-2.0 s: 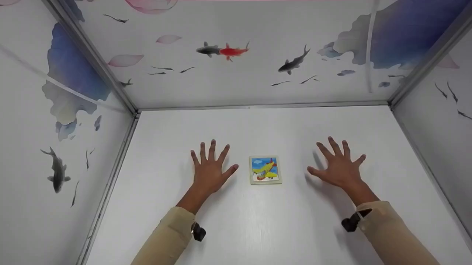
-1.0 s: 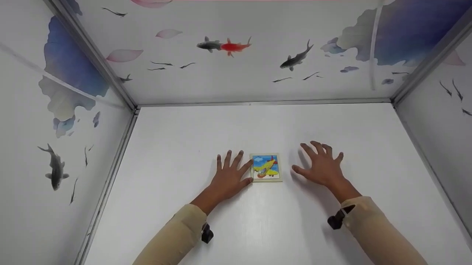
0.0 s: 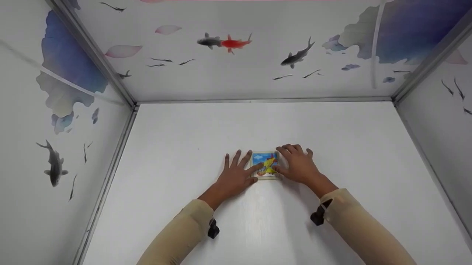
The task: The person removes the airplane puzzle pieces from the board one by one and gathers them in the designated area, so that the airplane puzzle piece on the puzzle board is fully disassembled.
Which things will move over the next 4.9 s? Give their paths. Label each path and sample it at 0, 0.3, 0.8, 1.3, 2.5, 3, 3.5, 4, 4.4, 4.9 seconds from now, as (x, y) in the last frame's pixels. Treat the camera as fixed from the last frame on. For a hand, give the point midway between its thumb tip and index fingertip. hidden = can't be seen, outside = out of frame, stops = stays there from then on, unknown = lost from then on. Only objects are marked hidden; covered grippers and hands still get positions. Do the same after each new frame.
blue puzzle piece with cloud: (257, 158) (257, 158) (257, 158) (257, 158) (256, 157) (257, 157) (257, 158) (261, 156) (275, 157) (290, 155)
right hand: (278, 158) (271, 161) (264, 159) (263, 159) (260, 156) (259, 162) (258, 162) (265, 157) (279, 157) (296, 157)

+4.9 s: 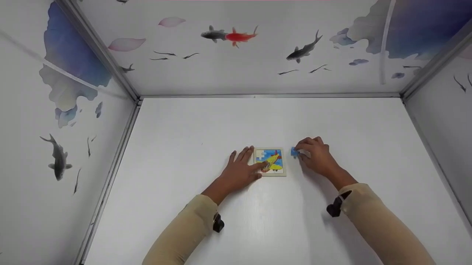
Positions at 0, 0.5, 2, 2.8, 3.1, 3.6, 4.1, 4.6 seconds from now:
right hand: (300, 154) (304, 154) (292, 153) (271, 155) stops

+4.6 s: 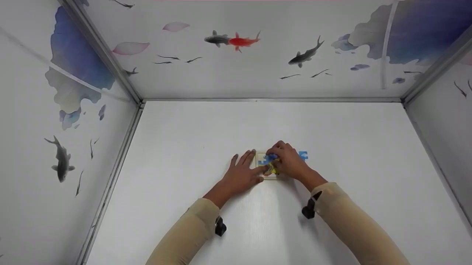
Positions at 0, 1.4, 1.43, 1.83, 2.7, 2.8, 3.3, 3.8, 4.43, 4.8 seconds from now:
blue sky puzzle piece: (271, 157) (271, 157) (271, 157) (278, 156) (303, 156) (308, 156) (316, 156) stops
right hand: (272, 159) (274, 159) (274, 159) (280, 160) (307, 157) (310, 156) (319, 157) stops

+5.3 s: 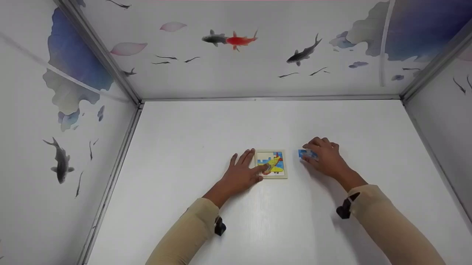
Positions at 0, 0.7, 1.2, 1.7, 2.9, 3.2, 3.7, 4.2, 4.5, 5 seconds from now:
puzzle piece with red airplane tail: (279, 156) (279, 156) (279, 156) (278, 156) (279, 155) (278, 156) (278, 156) (285, 154) (296, 154) (317, 154)
right hand: (305, 154) (284, 157) (279, 158) (279, 158) (280, 157) (279, 157) (279, 157) (286, 156) (296, 156) (317, 156)

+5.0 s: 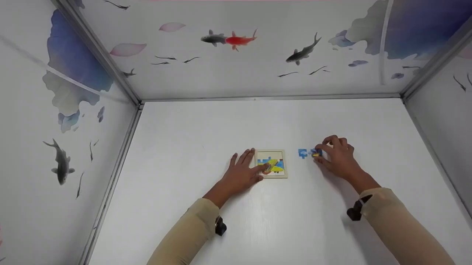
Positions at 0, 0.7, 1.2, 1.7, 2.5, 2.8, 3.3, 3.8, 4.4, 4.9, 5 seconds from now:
puzzle piece with red airplane tail: (317, 153) (329, 153) stops
right hand: (318, 155) (329, 154) (328, 154) (328, 154) (328, 152) (323, 150) (306, 152) (287, 157) (268, 164) (263, 165) (263, 165)

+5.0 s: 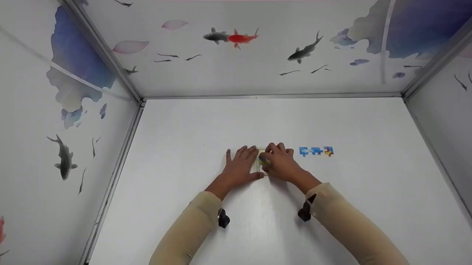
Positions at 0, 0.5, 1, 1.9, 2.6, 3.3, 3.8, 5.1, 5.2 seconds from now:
puzzle piece with yellow airplane wing: (263, 160) (264, 161) (265, 161) (264, 160) (287, 161) (305, 165) (305, 165) hidden hidden
right hand: (264, 163) (264, 163) (265, 162) (265, 162) (289, 162) (308, 168) (308, 169) (290, 163) (286, 163)

